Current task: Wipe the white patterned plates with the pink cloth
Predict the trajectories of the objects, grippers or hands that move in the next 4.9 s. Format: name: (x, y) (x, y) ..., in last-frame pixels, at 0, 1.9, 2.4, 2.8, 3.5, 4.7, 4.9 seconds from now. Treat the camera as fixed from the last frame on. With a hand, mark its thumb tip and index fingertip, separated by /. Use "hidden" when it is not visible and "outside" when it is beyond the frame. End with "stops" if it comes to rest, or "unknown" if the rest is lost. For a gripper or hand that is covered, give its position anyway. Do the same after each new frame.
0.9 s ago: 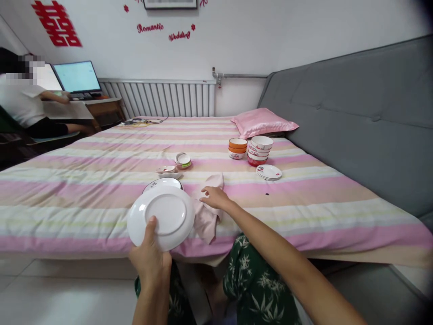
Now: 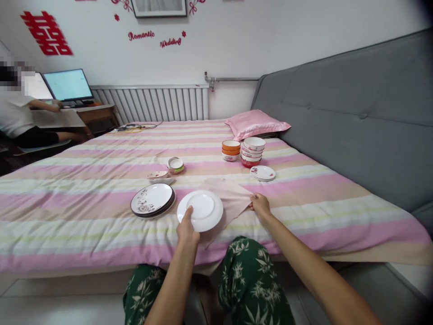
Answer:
pink cloth: (229, 200) (215, 221) (210, 215) (210, 216) (205, 212) (209, 217) (208, 217)
left hand: (194, 206)/(190, 207) (196, 244)/(201, 252) (193, 201)/(194, 208) (201, 204)/(200, 204) (187, 208)/(189, 204) (212, 220)/(208, 205) (212, 220)/(209, 205)
right hand: (249, 194)/(250, 195) (254, 201)/(254, 204) (244, 198)/(247, 200) (224, 194)/(225, 194) (198, 223)/(193, 211) (206, 199)/(206, 199) (207, 206)/(204, 205)

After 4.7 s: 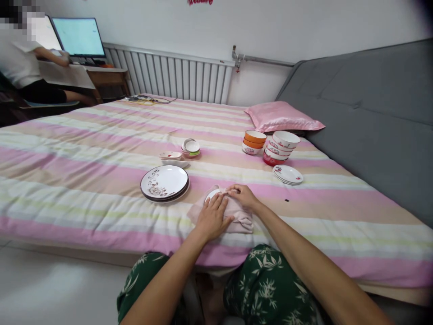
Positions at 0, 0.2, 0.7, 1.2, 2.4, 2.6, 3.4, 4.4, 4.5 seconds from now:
pink cloth: (229, 212) (228, 213) (222, 211) (219, 212) (225, 213) (225, 214) (227, 216) (224, 218) (225, 220)
left hand: (233, 217)/(229, 198) (233, 217)/(230, 198) (228, 221)/(216, 196) (202, 204)/(195, 201) (225, 210)/(224, 198) (222, 211)/(226, 206) (219, 205)/(216, 196) (203, 222)/(206, 224) (204, 226)/(208, 224)
right hand: (227, 191)/(225, 191) (227, 199)/(224, 197) (220, 209)/(220, 192) (215, 204)/(217, 190) (225, 208)/(224, 193) (226, 213)/(226, 199) (226, 200)/(225, 189) (243, 209)/(235, 206) (248, 209)/(243, 209)

